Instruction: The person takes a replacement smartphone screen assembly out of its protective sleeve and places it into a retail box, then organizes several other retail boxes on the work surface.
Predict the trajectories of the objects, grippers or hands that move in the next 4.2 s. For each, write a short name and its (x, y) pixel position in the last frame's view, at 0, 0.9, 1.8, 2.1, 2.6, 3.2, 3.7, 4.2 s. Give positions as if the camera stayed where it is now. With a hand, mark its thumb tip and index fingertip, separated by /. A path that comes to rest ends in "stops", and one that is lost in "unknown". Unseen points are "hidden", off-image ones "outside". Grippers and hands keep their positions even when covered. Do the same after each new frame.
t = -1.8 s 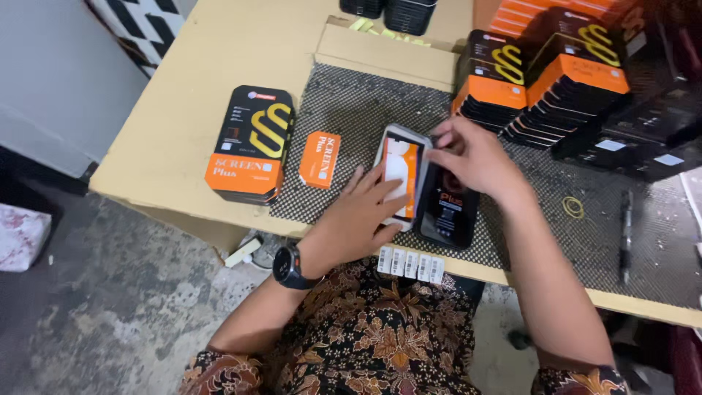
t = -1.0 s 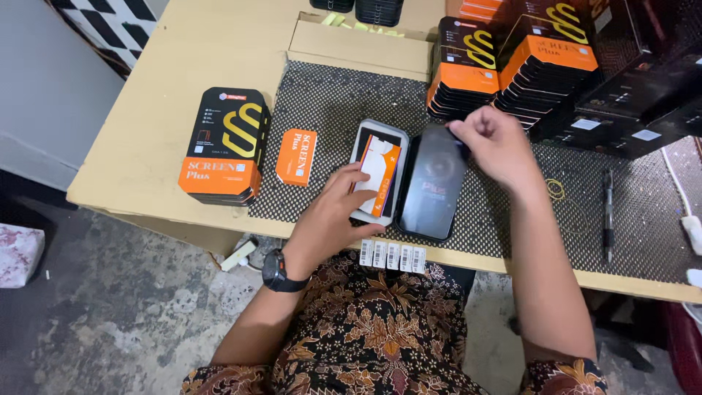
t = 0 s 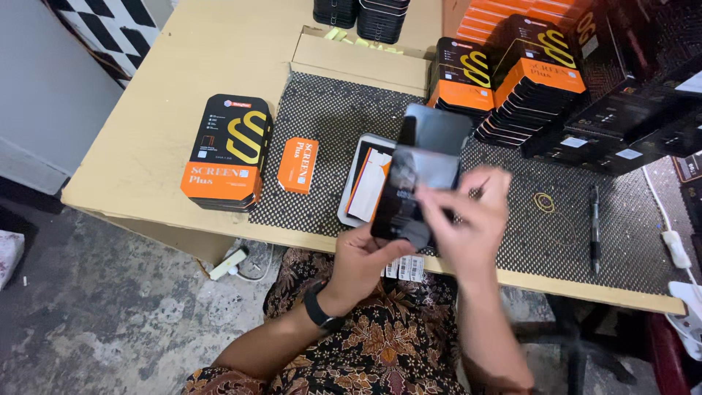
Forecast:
phone screen assembly with printed film and orange backing: (420, 179) (425, 189) (406, 193) (408, 193) (416, 210) (413, 227) (410, 234) (415, 238)
left hand: (413, 254)/(411, 238) (373, 234)/(383, 221) (350, 213)/(353, 179) (352, 211)/(357, 178) (355, 219)/(363, 188) (352, 229)/(368, 203) (358, 217)/(364, 223) (364, 225)/(371, 229)
right hand: (422, 199)/(429, 201) (502, 264)/(501, 257) (459, 254)/(459, 249) (464, 248)/(465, 243) (484, 230)/(481, 224) (471, 248)/(475, 242) (474, 242)/(475, 242) (480, 228)/(480, 229)

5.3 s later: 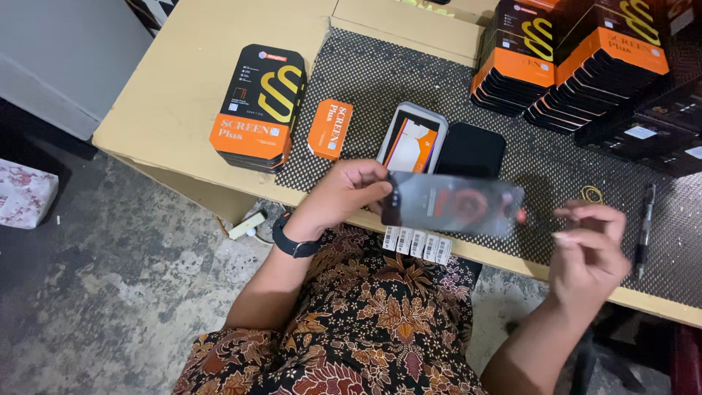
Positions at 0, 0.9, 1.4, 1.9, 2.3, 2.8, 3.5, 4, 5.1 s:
phone screen assembly with printed film and orange backing: (452, 204) (436, 138) (482, 156) (479, 169) (487, 180) (424, 202) (433, 144) (419, 143) (397, 134)
left hand: (392, 195)/(395, 200) (390, 196)/(380, 179) (430, 227)/(413, 213) (430, 233)/(417, 221) (435, 249)/(421, 218) (420, 163)/(433, 134) (431, 214)/(452, 159) (400, 226)/(439, 156) (388, 205)/(427, 142)
right hand: (558, 238)/(561, 242) (531, 154)/(539, 117) (450, 214)/(457, 189) (485, 207)/(466, 207) (462, 226)/(461, 208) (425, 242)/(423, 223) (423, 225)/(441, 177) (406, 244)/(410, 244) (401, 295)/(405, 280)

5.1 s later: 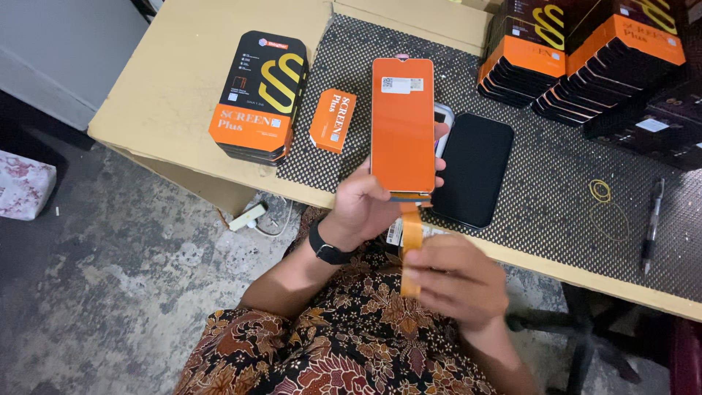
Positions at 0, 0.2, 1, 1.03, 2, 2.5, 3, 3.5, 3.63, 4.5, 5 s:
phone screen assembly with printed film and orange backing: (403, 127) (411, 132) (453, 159) (453, 160) (420, 144) (428, 148) (446, 158) (438, 202) (423, 187) stops
white barcode sticker: (450, 246) (450, 246) (450, 246) (450, 246) (450, 246) (450, 246) (450, 246) (450, 246) (450, 246) (435, 229) (427, 201)
left hand: (392, 200)/(433, 136) (401, 205)/(438, 138) (439, 244)/(456, 212) (438, 245)/(455, 213) (410, 236)/(453, 164) (429, 241)/(456, 176) (412, 193)/(471, 180) (432, 215)/(436, 169) (419, 196)/(428, 167) (426, 185)/(443, 164) (417, 191)/(426, 162)
right hand: (405, 292)/(409, 277) (409, 280)/(418, 261) (485, 217)/(476, 200) (486, 217)/(477, 202) (455, 257)/(450, 248) (461, 247)/(450, 248) (478, 238)/(465, 239) (497, 199)/(486, 189) (491, 235)/(492, 215) (438, 247)/(443, 241) (420, 201)/(450, 202)

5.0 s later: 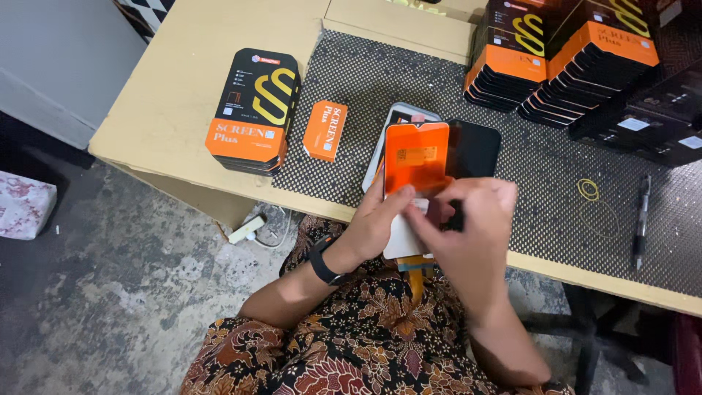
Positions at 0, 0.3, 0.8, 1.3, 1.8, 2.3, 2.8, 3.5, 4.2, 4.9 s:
phone screen assembly with printed film and orange backing: (414, 189) (404, 184) (489, 183) (495, 150) (465, 170) (457, 178) (466, 136) hidden hidden hidden
black hinged retail box with yellow logo: (458, 151) (458, 151) (458, 151) (458, 151) (458, 151) (458, 151) (458, 151) (467, 172) (466, 176) (523, 187)
orange and white accessory packet: (403, 152) (403, 152) (403, 152) (403, 152) (403, 152) (437, 139) (468, 160) hidden hidden hidden
orange Screen Plus box sleeve: (325, 131) (325, 131) (325, 131) (325, 131) (325, 131) (325, 131) (325, 131) (325, 131) (325, 131) (340, 137)
left hand: (409, 195)/(417, 167) (383, 184)/(427, 171) (493, 242)/(507, 156) (461, 174)/(477, 110) (441, 191)/(450, 173) (423, 197)/(426, 183) (456, 198)/(466, 198) (460, 242)/(457, 184) (471, 237)/(471, 199) (366, 198)/(362, 152)
right hand: (413, 205)/(441, 205) (442, 248)/(467, 241) (481, 274)/(502, 244) (488, 191)/(501, 149) (471, 200)/(492, 158) (470, 209)/(464, 186) (474, 209)/(482, 171) (513, 201)/(519, 164) (481, 211)/(506, 172) (561, 217)/(552, 205)

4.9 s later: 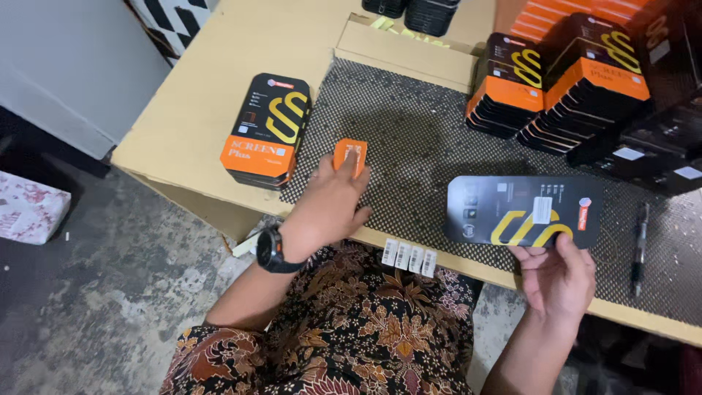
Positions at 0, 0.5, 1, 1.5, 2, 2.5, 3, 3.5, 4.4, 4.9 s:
black hinged retail box with yellow logo: (524, 212) (512, 221) (517, 226) (528, 243) (593, 266) (600, 222) (588, 232) (596, 232) stops
orange Screen Plus box sleeve: (350, 157) (366, 157) (416, 214) (457, 244) (545, 303) (589, 258) (577, 267) (600, 269) stops
black hinged retail box with yellow logo: (267, 125) (267, 125) (267, 125) (267, 125) (267, 125) (267, 125) (273, 124) (329, 147) (493, 236) (464, 193)
orange Screen Plus box sleeve: (256, 157) (256, 157) (256, 157) (256, 157) (256, 157) (256, 157) (265, 158) (299, 183) (338, 147) (338, 147)
left hand: (372, 216)/(369, 172) (387, 191)/(367, 164) (410, 259)/(431, 179) (454, 287)/(479, 211) (515, 289)/(525, 243) (420, 240)/(432, 217) (307, 171)/(274, 144) (332, 200)/(314, 165) (408, 221)/(412, 158) (458, 256)/(448, 187)
right hand: (563, 242)/(554, 230) (555, 252)/(539, 249) (561, 258)/(548, 233) (539, 275)/(530, 271) (614, 270)/(617, 246) (616, 245)/(628, 215) (551, 262)/(605, 245) (538, 304)/(524, 245) (548, 216)/(550, 197) (485, 209)/(508, 181)

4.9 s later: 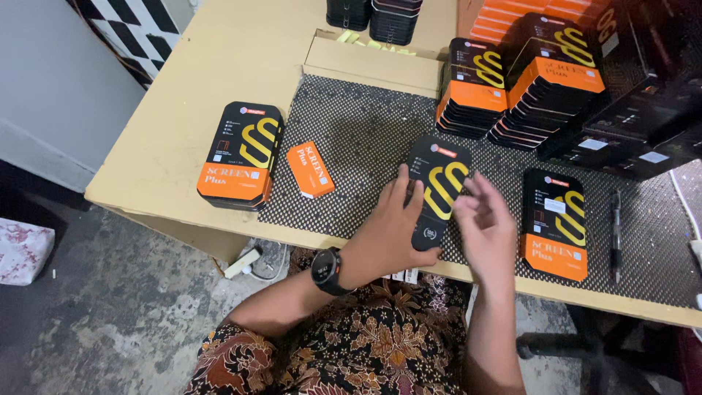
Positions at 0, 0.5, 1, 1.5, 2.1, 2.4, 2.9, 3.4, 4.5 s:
black hinged retail box with yellow logo: (437, 195) (431, 202) (402, 189) stops
orange and white accessory packet: hidden hidden (423, 198) (429, 204) (371, 200) (374, 189) (379, 186) (367, 182) (367, 182)
phone screen assembly with printed film and orange backing: hidden hidden hidden hidden (427, 200) (427, 200) (431, 198) (466, 163) (417, 165)
left hand: (436, 258)/(420, 191) (450, 257)/(419, 195) (346, 200)/(356, 166) (369, 218)/(354, 182) (384, 246)/(378, 205) (372, 220)/(380, 193) (394, 235)/(384, 198) (411, 260)/(414, 216) (400, 249)/(397, 231)
right hand: (458, 209)/(477, 180) (451, 211)/(480, 180) (430, 221)/(448, 187) (430, 201)/(450, 180) (414, 172)/(417, 148) (458, 165)/(457, 164) (452, 147)/(464, 157) (532, 115)/(530, 103) (412, 303)/(413, 300)

